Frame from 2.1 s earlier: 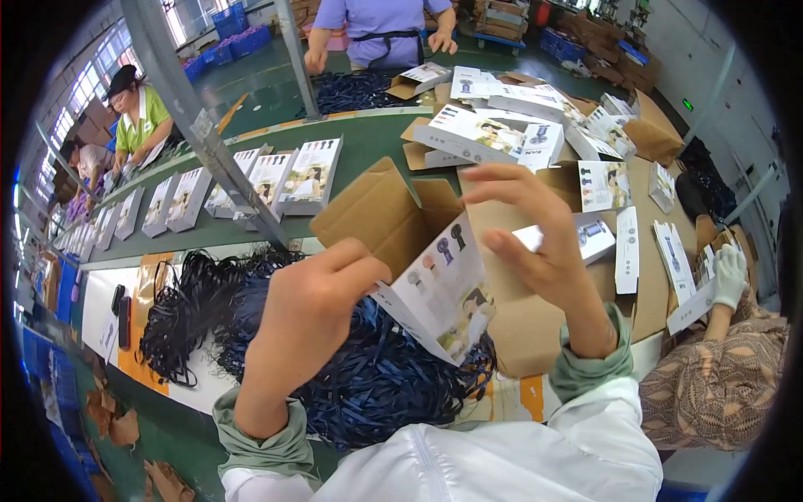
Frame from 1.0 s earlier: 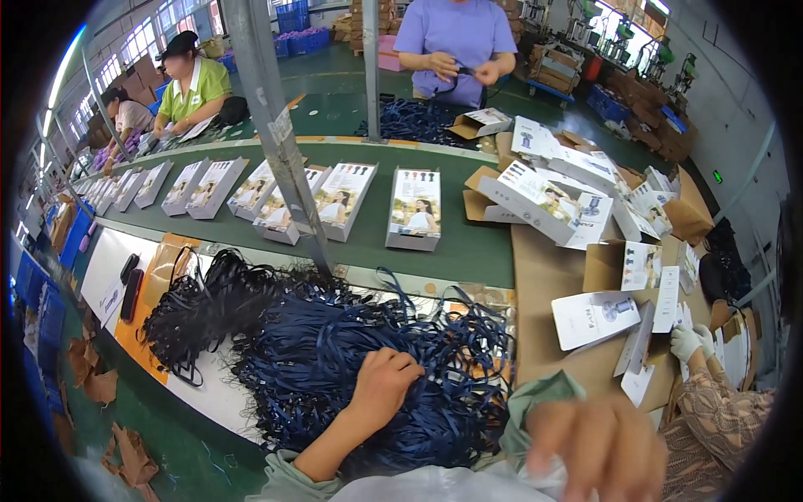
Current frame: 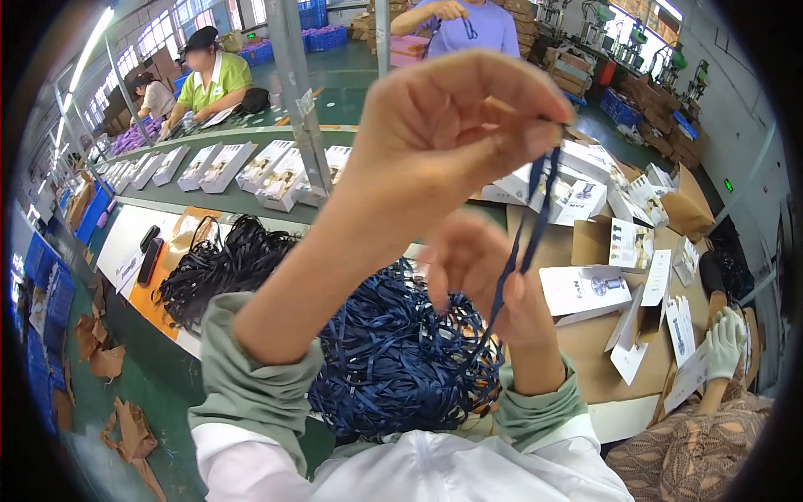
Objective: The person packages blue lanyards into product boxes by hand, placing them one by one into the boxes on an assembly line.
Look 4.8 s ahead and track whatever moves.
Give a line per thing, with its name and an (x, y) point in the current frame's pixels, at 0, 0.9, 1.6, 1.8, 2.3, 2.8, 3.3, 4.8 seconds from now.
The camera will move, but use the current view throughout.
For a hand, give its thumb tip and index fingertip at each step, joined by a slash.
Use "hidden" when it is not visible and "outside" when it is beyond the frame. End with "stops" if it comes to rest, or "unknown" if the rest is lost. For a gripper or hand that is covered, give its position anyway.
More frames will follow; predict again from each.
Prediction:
white printed fan box: (585, 290) (598, 288) (548, 316) (535, 321) (507, 322) (462, 217) (420, 175) (392, 172)
blue lanyard: (529, 226) (638, 338) (600, 279) (509, 321) hidden hidden hidden hidden
left hand: (543, 137)/(555, 114) (541, 306)/(562, 287) (540, 277)/(540, 263) (530, 273)/(526, 263) (516, 262)/(508, 255) (387, 263)/(388, 238) (398, 240)/(403, 221) (498, 224)/(520, 247)
right hand: (529, 283)/(436, 235) (681, 316)/(669, 324) (680, 249)/(659, 244) (567, 295)/(568, 270) (500, 379)/(506, 337) (485, 241)/(477, 239) (439, 188)/(432, 193) (519, 273)/(482, 265)

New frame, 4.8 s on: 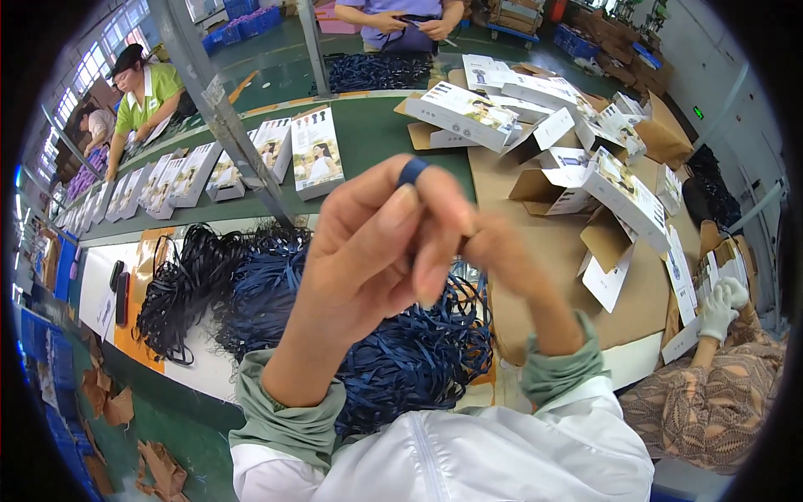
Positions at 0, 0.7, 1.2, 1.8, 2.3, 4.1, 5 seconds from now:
white printed fan box: (552, 191) (552, 191) (552, 191) (501, 187) (432, 256) (312, 150) (312, 150)
blue lanyard: (414, 173) (468, 251) (585, 240) (583, 179) (448, 263) hidden hidden
blue lanyard: hidden hidden hidden hidden hidden (461, 154) (509, 312)
left hand: (406, 197)/(452, 218) (490, 194)/(498, 224) (497, 203)/(489, 186) (471, 159)/(466, 157) (379, 198)/(372, 198) (314, 238)/(322, 217) (471, 273)/(475, 231)
right hand: (472, 236)/(430, 229) (482, 314)/(461, 327) (626, 220)/(612, 230) (645, 134)/(638, 117) (498, 264)/(505, 212) (502, 164)/(506, 133) (507, 327)/(500, 339)

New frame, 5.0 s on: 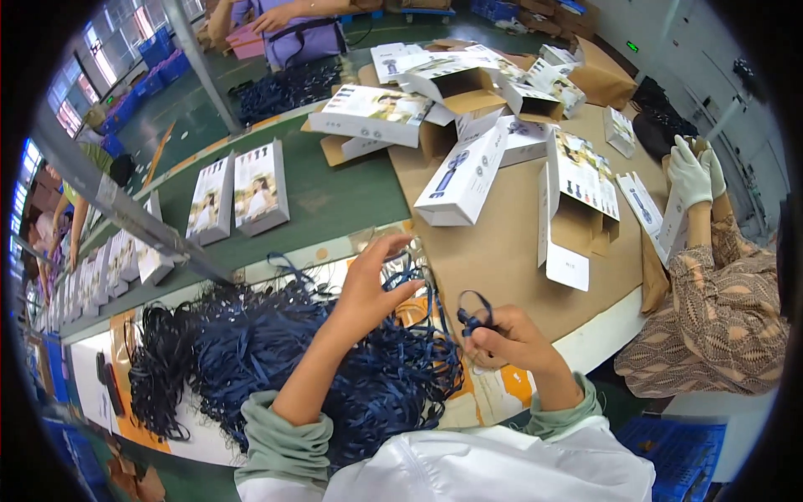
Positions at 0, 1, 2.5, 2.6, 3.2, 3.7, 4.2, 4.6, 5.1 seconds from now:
white printed fan box: (464, 176) (393, 306) (204, 214) stops
white printed fan box: hidden hidden (276, 197) (285, 200) (341, 299) (331, 284) (307, 160) (238, 189) (238, 189)
blue lanyard: (474, 319) (464, 229) hidden hidden hidden hidden hidden hidden hidden
blue lanyard: hidden hidden hidden hidden (454, 226) (407, 239) hidden hidden hidden
blue lanyard: hidden hidden hidden hidden hidden hidden hidden (405, 353) (402, 331)
left hand: (425, 286)/(418, 241) (318, 379)/(329, 337) (244, 270)/(255, 244) (246, 278)/(258, 250) (274, 368)/(282, 332) (276, 358)/(286, 325) (298, 190)/(314, 186) (283, 215)/(290, 213) (379, 279)/(400, 256)
right hand: (476, 336)/(472, 349) (490, 231)/(477, 229) (405, 274)/(408, 236) (406, 261)/(413, 217) (472, 199)/(463, 195) (470, 213)/(461, 195) (391, 376)/(381, 362) (411, 366)/(409, 361) (416, 328)/(407, 304)

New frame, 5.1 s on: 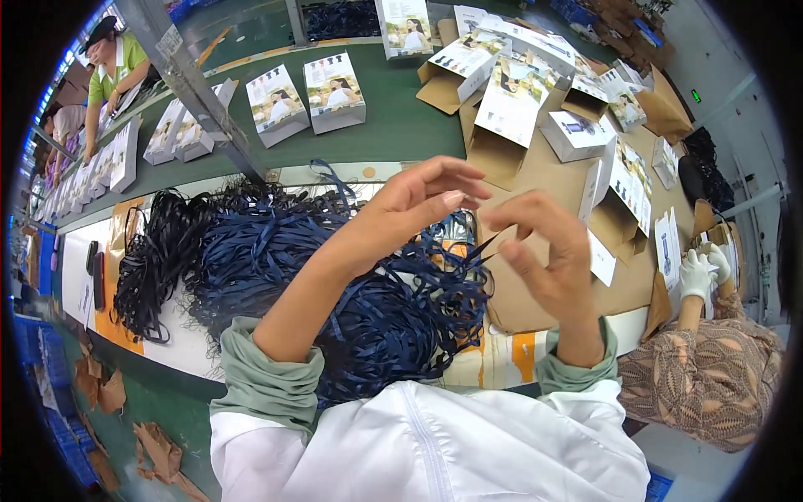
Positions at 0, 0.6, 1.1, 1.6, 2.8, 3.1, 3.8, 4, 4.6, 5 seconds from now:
white printed fan box: (508, 113) (508, 113) (508, 113) (508, 113) (466, 281) (457, 139) (453, 85) stops
blue lanyard: (479, 251) (524, 266) (534, 209) (577, 225) hidden hidden hidden hidden hidden hidden
blue lanyard: hidden hidden hidden hidden hidden hidden hidden (448, 215) (500, 125) (591, 173)
left hand: (467, 194)/(484, 182) (505, 258)/(506, 264) (476, 240)/(489, 231) (480, 149)/(468, 143) (414, 154)/(416, 171) (412, 274)/(414, 259) (412, 254)/(415, 245) (421, 219)/(432, 203) (305, 108)/(305, 87) (524, 233)/(525, 223)
right hand: (496, 251)/(491, 226) (567, 287)/(540, 173) (572, 202)/(549, 224) (598, 198)/(589, 217) (553, 258)/(506, 264) (532, 168)/(507, 168) (490, 119)/(486, 121) (483, 133)/(462, 129) (588, 161)/(558, 173) (657, 173)/(636, 184)

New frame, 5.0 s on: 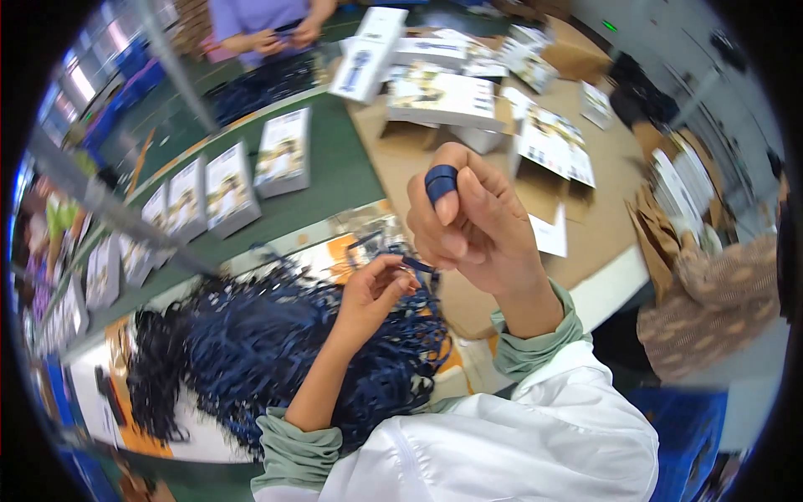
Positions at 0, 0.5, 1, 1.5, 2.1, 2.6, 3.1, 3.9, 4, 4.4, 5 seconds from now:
white printed fan box: (547, 151) (547, 151) (518, 215) (350, 346) (368, 348) (344, 311) (338, 178) (263, 141) stops
blue lanyard: (439, 195) (637, 266) (639, 213) (349, 325) (297, 338) hidden hidden hidden hidden hidden hidden
blue lanyard: hidden hidden hidden hidden hidden hidden hidden (236, 268) (198, 242) (234, 240) (262, 294)
left hand: (408, 280)/(410, 265) (518, 194)/(504, 175) (463, 180)/(445, 181) (317, 292)/(304, 286) (326, 289)/(324, 289) (249, 269)/(239, 268) (284, 278)/(286, 266) (241, 267)/(251, 247) (167, 219)/(208, 206) (80, 247)/(105, 210) (232, 269)/(256, 237)
right hand: (491, 180)/(456, 216) (672, 241)/(661, 261) (727, 161)/(718, 196) (374, 310)/(371, 321) (319, 281)/(310, 302) (445, 253)/(429, 244) (429, 187)/(401, 197) (276, 245)/(246, 251) (263, 281)/(229, 279) (365, 209)/(360, 239) (360, 258)/(348, 245)

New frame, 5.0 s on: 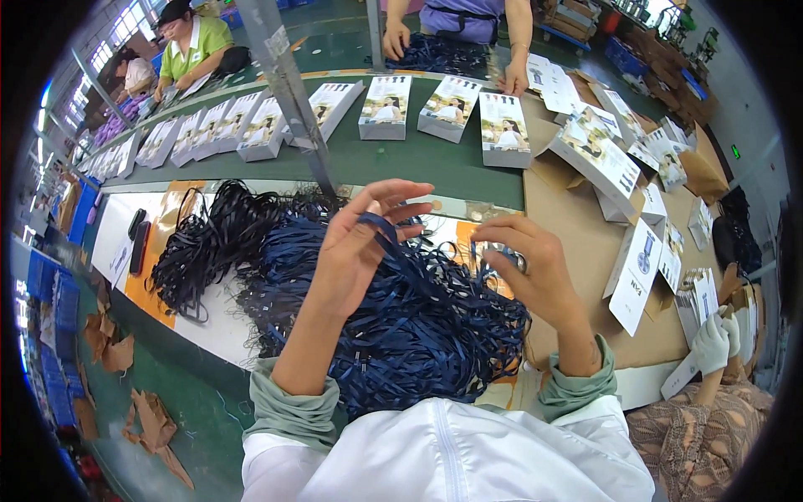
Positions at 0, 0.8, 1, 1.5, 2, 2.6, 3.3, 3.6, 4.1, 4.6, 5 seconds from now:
white printed fan box: hidden hidden hidden hidden (573, 243) (573, 243) (542, 250) (518, 255) (477, 279) (436, 224) (481, 190)
blue lanyard: (391, 241) (467, 224) (503, 167) (538, 231) (534, 250) (541, 265) (583, 251) (567, 267) (571, 202) hidden hidden
left hand: (378, 202)/(411, 186) (390, 251)/(394, 194) (450, 229)/(475, 164) (533, 245)/(544, 252) (520, 240)/(534, 233) (513, 293)/(518, 283) (529, 288)/(521, 263) (510, 277)/(501, 255) (409, 327)/(454, 300) (373, 293)/(426, 259) (439, 266)/(438, 237)
right hand: (487, 255)/(483, 239) (464, 209)/(457, 206) (571, 85)/(477, 91) (556, 291)/(516, 204) (529, 266)/(505, 267) (574, 251)/(550, 247) (579, 252)/(578, 249) (564, 258)/(561, 250) (564, 211)/(564, 204) (537, 255)/(517, 205) (525, 221)/(509, 207)

